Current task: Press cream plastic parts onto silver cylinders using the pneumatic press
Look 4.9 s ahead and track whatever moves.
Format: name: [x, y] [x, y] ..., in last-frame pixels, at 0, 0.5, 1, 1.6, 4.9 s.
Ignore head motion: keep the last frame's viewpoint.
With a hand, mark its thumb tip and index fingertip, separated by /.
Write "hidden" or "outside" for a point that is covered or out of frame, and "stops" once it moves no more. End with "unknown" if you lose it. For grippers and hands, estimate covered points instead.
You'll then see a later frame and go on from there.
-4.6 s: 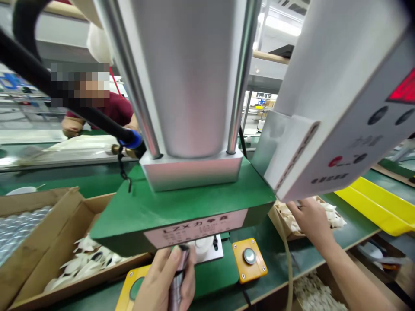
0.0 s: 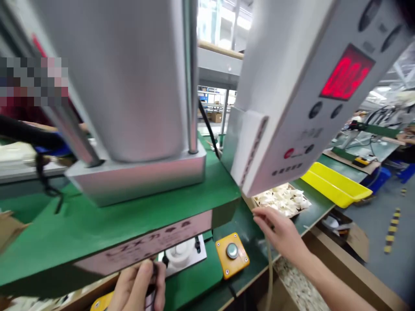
silver cylinder: hidden [179, 257] outside outside hidden
cream plastic part: hidden hidden [218, 235] [176, 261] hidden
right hand: [257, 219]/[253, 213] [259, 192]/[258, 192] [222, 232]/[220, 226] [182, 254]/[178, 246] [265, 184]/[263, 184]

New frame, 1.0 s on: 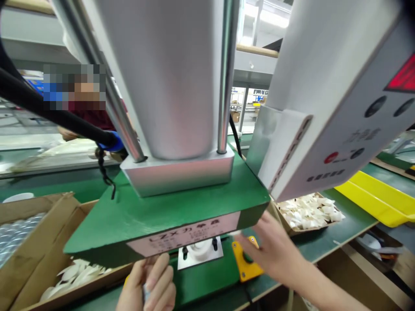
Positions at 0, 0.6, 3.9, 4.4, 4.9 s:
silver cylinder: [147, 294] [160, 303] hidden hidden [174, 263]
cream plastic part: [235, 234] [195, 253] hidden hidden hidden
left hand: [152, 252]/[145, 278] [165, 249]/[177, 256] unknown
right hand: [240, 232]/[238, 226] [201, 247]/[197, 238] [288, 188]/[284, 187] [278, 182]/[276, 179] [222, 233]/[216, 237]

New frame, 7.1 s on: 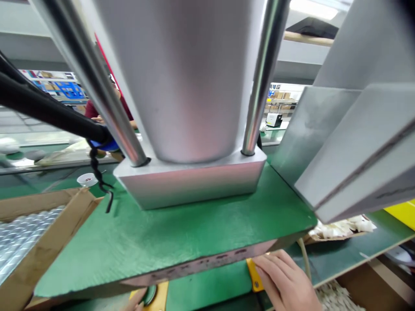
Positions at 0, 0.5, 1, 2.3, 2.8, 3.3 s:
right hand: [264, 271]/[255, 263] [270, 274]/[258, 268] [240, 254]/[236, 242] [159, 279]/[151, 280] [310, 209]/[304, 208] [292, 190]/[284, 182]

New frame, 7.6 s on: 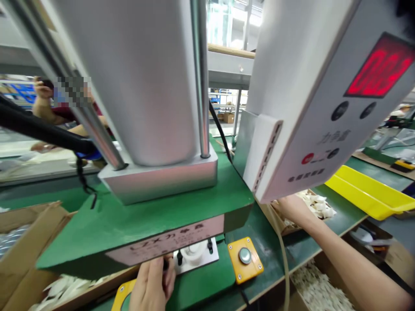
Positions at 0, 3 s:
left hand: [161, 249]/[166, 271] [157, 265]/[159, 259]
right hand: [273, 199]/[271, 201] [221, 261]/[219, 242]

